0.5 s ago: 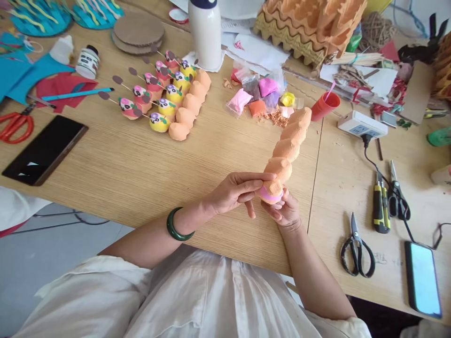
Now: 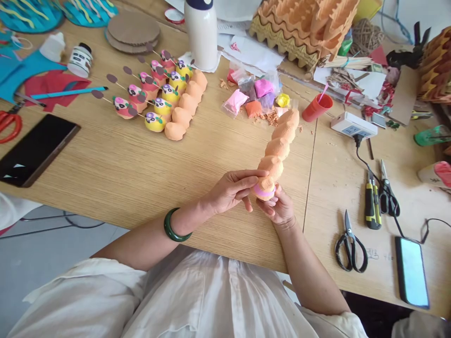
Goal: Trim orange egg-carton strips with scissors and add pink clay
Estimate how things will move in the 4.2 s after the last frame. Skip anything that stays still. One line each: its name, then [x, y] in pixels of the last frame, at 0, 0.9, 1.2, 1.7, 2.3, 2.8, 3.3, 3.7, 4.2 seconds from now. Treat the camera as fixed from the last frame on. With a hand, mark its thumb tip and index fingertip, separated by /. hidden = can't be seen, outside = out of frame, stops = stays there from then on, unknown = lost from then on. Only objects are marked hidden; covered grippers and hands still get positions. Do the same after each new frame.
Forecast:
orange egg-carton strip: [278, 151] [303, 161] [306, 162] [306, 164] [316, 174] [313, 177] [314, 185] [315, 181] [310, 187]
piece of pink clay: [263, 193] [242, 184] [241, 184] [241, 183] [242, 185] [243, 184] [244, 183] [255, 183] [237, 183]
left hand: [258, 177]/[269, 175] [264, 192]/[269, 171] [265, 191]/[270, 171] [264, 188]/[268, 167] [262, 187]/[269, 168] [260, 181]/[266, 166] [262, 186]/[267, 166] [260, 185]/[266, 161] [259, 183]/[264, 169]
right hand: [276, 184]/[274, 197] [283, 179]/[261, 193] [276, 181]/[265, 199] [273, 179]/[264, 202] [269, 187]/[257, 203] [263, 186]/[253, 201] [260, 189]/[253, 204] [263, 189]/[257, 204] [256, 190]/[246, 200]

